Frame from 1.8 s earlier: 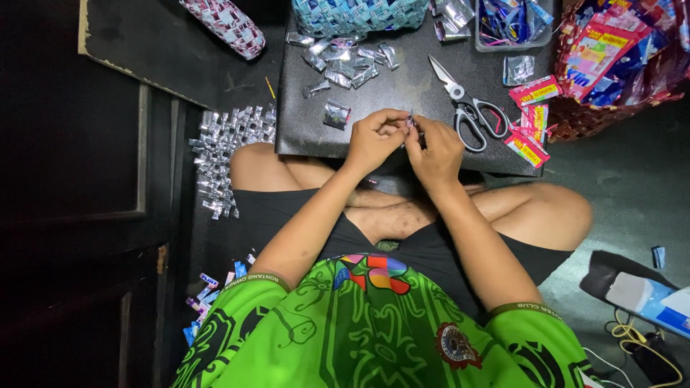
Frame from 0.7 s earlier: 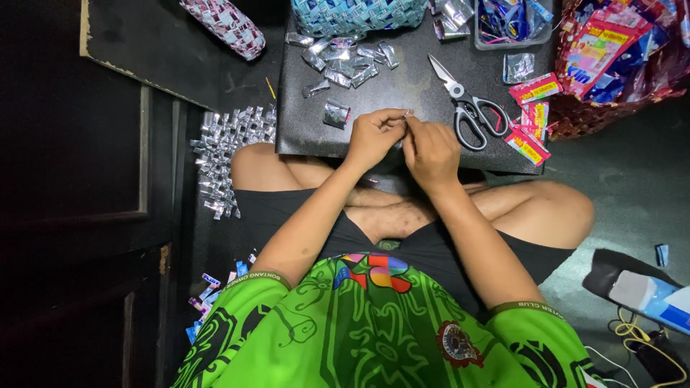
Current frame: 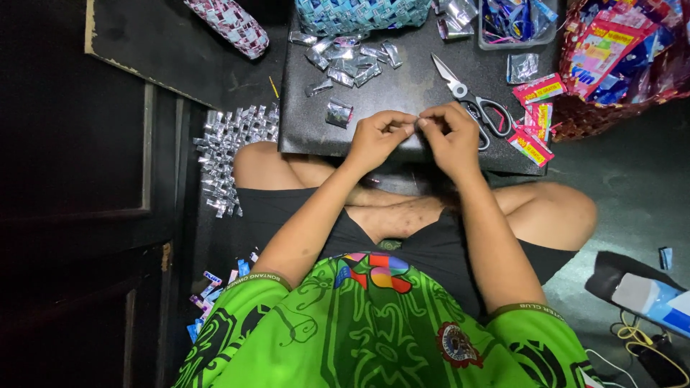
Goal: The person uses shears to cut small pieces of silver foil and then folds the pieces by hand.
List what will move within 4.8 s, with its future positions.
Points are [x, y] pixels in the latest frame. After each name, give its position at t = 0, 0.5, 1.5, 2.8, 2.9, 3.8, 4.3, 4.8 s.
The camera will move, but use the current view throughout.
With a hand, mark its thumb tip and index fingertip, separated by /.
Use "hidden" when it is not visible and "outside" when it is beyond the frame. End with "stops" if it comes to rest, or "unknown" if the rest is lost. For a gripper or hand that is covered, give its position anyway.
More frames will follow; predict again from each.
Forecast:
small folded silver foil piece: [416, 123] [346, 81] hidden hidden hidden hidden hidden hidden
square silver foil piece: [340, 113] [357, 117] [393, 125] [403, 140] [404, 135] [403, 138] [410, 133] [405, 123]
left hand: [407, 130]/[410, 119] [357, 78]/[361, 68] [392, 136]/[400, 103] [394, 149]/[407, 118] [401, 151]/[408, 114] [402, 144]/[404, 125] [405, 138]/[405, 128] [401, 129]/[397, 107]
right hand: [423, 123]/[424, 118] [423, 126]/[421, 110] [400, 137]/[406, 116] [408, 133]/[410, 132] [414, 128]/[411, 124] [405, 127]/[415, 143] [424, 114]/[418, 129] [409, 124]/[415, 113]

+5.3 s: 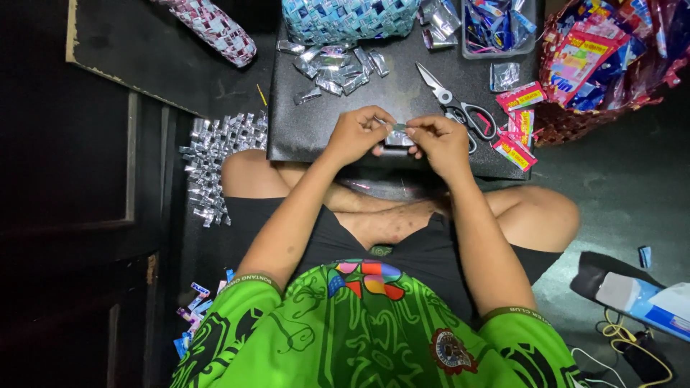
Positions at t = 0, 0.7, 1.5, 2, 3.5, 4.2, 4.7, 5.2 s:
shears with grey and black handles: [452, 105] [452, 105] [452, 105] [452, 105] [448, 106] [435, 107] [428, 81] [416, 79]
left hand: [384, 131]/[391, 123] [384, 125]/[382, 131] [397, 137]/[388, 133] [391, 119]/[391, 112] [407, 139]/[404, 123] [402, 135]/[403, 115] [402, 137]/[402, 124] [400, 138]/[386, 94]
right hand: [413, 133]/[412, 124] [410, 127]/[412, 125] [413, 126]/[415, 126] [408, 138]/[408, 131] [420, 111]/[445, 92] [409, 111]/[437, 93] [421, 60]/[441, 66] [406, 58]/[425, 55]

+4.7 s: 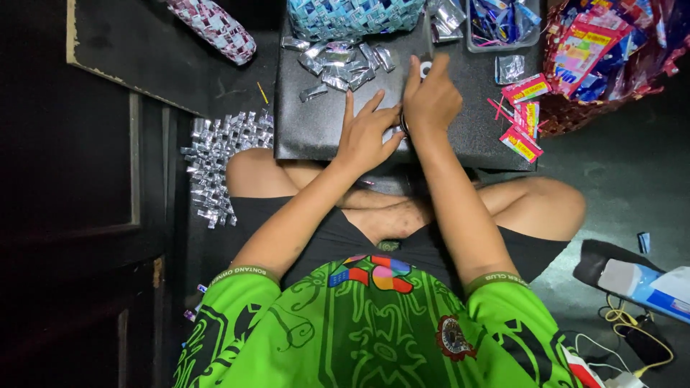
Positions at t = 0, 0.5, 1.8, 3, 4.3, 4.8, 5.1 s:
shears with grey and black handles: [423, 80] [410, 77] [467, 83] [426, 81] [458, 106] stops
square silver foil piece: [398, 126] hidden [407, 120] [403, 124] [399, 124] [395, 123] [384, 124]
left hand: [398, 136]/[398, 123] [396, 137]/[381, 94] [403, 138]/[400, 100] [395, 132]/[398, 116] [387, 138]/[394, 119] [377, 123]/[377, 115] [381, 120]/[375, 109]
right hand: [415, 60]/[434, 65] [400, 58]/[419, 55] [463, 64]/[472, 74] [420, 69]/[435, 57] [403, 121]/[408, 124] [411, 117]/[408, 121] [391, 126]/[391, 127]

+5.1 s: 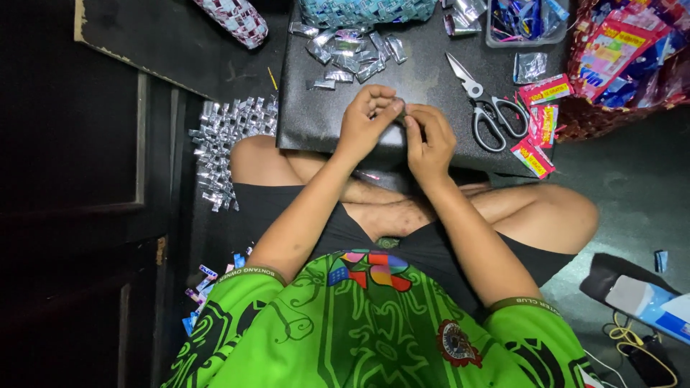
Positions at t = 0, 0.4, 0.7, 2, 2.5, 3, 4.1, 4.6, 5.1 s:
square silver foil piece: [401, 111] [391, 115] [390, 122] [400, 151] [394, 185] [391, 168] stops
left hand: [399, 106]/[392, 94] [379, 104]/[383, 93] [372, 111]/[378, 102] [386, 162]/[381, 143] [381, 193]/[384, 181] [385, 179]/[364, 167] [391, 184]/[374, 174] [384, 185]/[380, 159] [377, 166]/[375, 155]
right hand: [409, 114]/[408, 115] [413, 116]/[404, 109] [416, 123]/[401, 119] [407, 161]/[412, 151] [413, 180]/[410, 184] [395, 184]/[405, 171] [400, 159]/[396, 151] [409, 173]/[402, 160] [394, 189]/[397, 178]

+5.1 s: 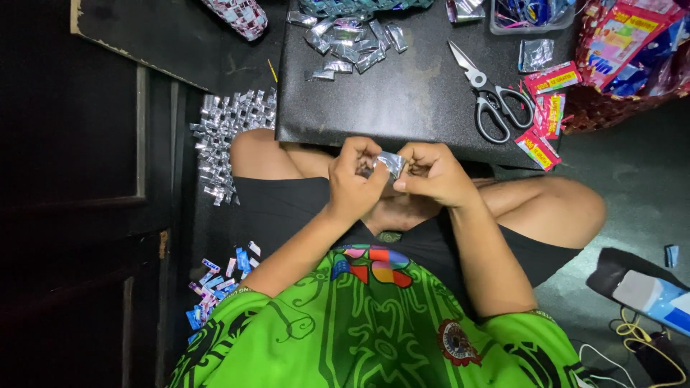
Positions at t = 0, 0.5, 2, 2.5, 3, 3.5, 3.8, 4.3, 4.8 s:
square silver foil piece: [389, 165] [402, 158] [399, 148] [388, 145] [394, 136] [390, 143] [381, 139] [384, 145] [389, 145]
left hand: [378, 163]/[376, 151] [393, 178]/[388, 156] [390, 144]/[386, 143] [372, 141]/[372, 143] [386, 143]/[382, 129] [382, 139]/[373, 125] [369, 131]/[370, 116] [373, 141]/[376, 133] [380, 149]/[377, 140]
right hand: [395, 186]/[398, 175] [402, 160]/[406, 153] [413, 152]/[426, 134] [400, 159]/[404, 162] [410, 143]/[407, 143] [394, 158]/[395, 156] [381, 163]/[381, 160] [380, 163]/[380, 158] [392, 151]/[390, 142]

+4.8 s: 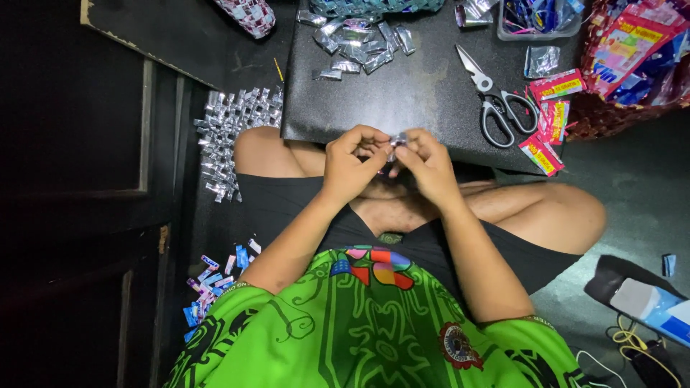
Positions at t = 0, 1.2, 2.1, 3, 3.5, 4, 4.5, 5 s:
square silver foil piece: [397, 144] [397, 144] [405, 149] [414, 155] [411, 160] [424, 145] [426, 134] [410, 121]
left hand: [388, 149]/[385, 139] [392, 142]/[396, 136] [404, 167]/[398, 141] [413, 171]/[408, 172] [415, 185]/[407, 174] [420, 160]/[414, 163] [418, 138]/[410, 126] [408, 127]/[395, 115]
right hand: [399, 151]/[397, 142] [402, 146]/[403, 145] [422, 142]/[413, 134] [424, 144]/[409, 137] [419, 143]/[418, 115] [436, 137]/[433, 131] [444, 130]/[444, 123] [418, 135]/[429, 116]

